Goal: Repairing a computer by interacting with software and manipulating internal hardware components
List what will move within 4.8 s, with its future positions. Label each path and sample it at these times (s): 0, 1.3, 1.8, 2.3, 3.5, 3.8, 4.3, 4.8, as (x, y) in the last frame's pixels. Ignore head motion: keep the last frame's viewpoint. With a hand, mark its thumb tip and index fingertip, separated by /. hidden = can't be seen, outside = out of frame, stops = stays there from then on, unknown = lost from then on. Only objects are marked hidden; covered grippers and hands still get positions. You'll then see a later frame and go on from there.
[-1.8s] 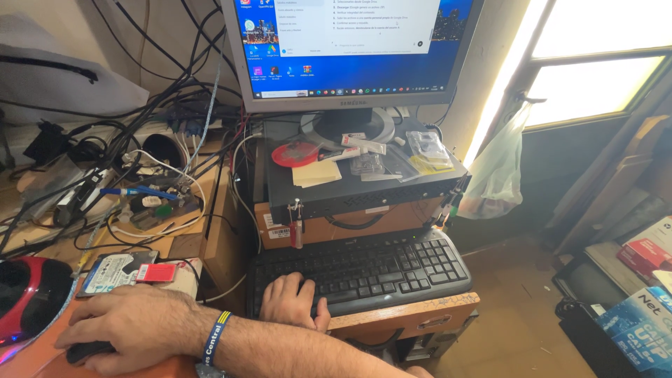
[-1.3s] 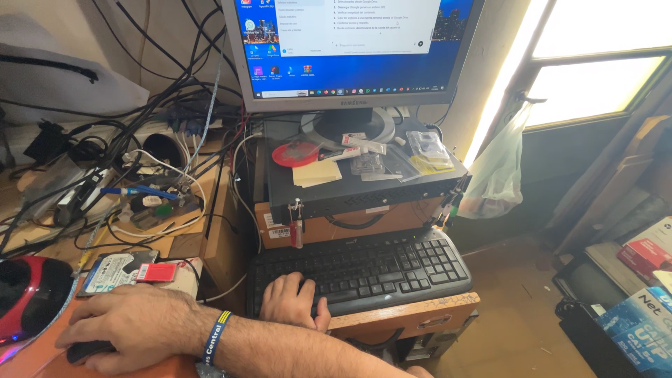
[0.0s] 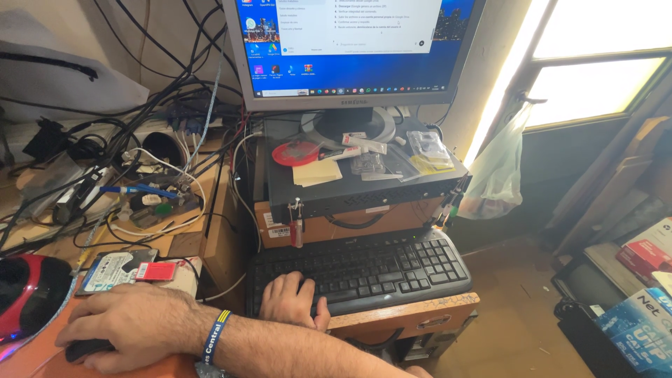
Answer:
right hand: (88, 364)/(57, 341) (89, 364)/(58, 341) (90, 363)/(59, 340) (91, 362)/(57, 343) (90, 364)/(59, 341) (92, 363)/(56, 339) (91, 349)/(56, 344) (91, 363)/(61, 347)

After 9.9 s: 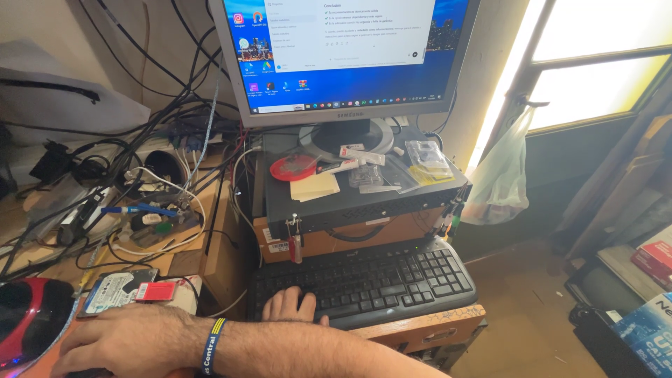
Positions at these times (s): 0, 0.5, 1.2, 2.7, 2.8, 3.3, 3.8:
right hand: (92, 377)/(55, 373) (90, 376)/(54, 372) (92, 377)/(54, 372) outside/(51, 371) outside/(53, 370) outside/(53, 371) outside/(61, 366)

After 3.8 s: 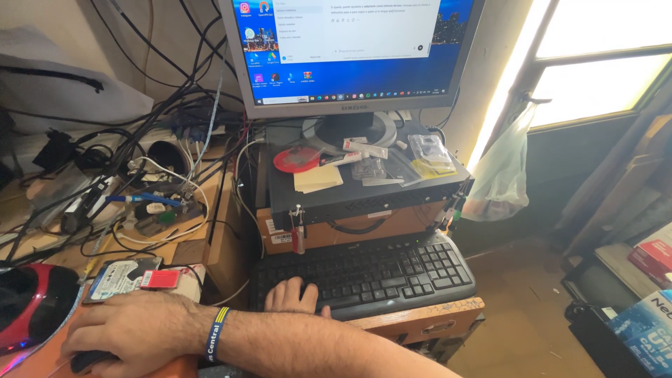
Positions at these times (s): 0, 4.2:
left hand: (326, 312)/(313, 298) outside

